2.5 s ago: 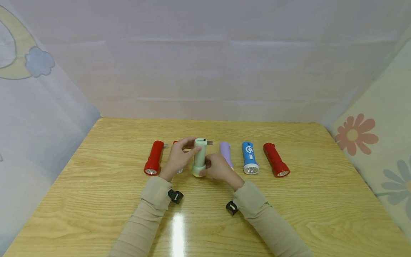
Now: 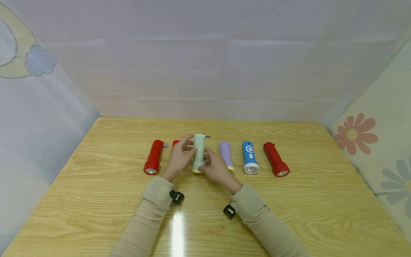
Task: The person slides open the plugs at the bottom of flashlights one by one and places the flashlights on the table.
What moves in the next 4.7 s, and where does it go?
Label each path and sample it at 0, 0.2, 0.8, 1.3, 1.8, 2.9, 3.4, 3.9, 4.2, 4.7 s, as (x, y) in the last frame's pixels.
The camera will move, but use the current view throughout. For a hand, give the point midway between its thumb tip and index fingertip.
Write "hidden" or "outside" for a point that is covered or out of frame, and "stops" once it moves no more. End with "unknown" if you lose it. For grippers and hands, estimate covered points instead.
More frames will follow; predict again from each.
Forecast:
left hand: (199, 142) (200, 142) (200, 144) (201, 146) (202, 148) stops
right hand: (205, 159) (205, 158) (205, 157) (206, 156) (205, 157) (205, 158) (206, 159) (207, 159) (208, 158) (215, 160)

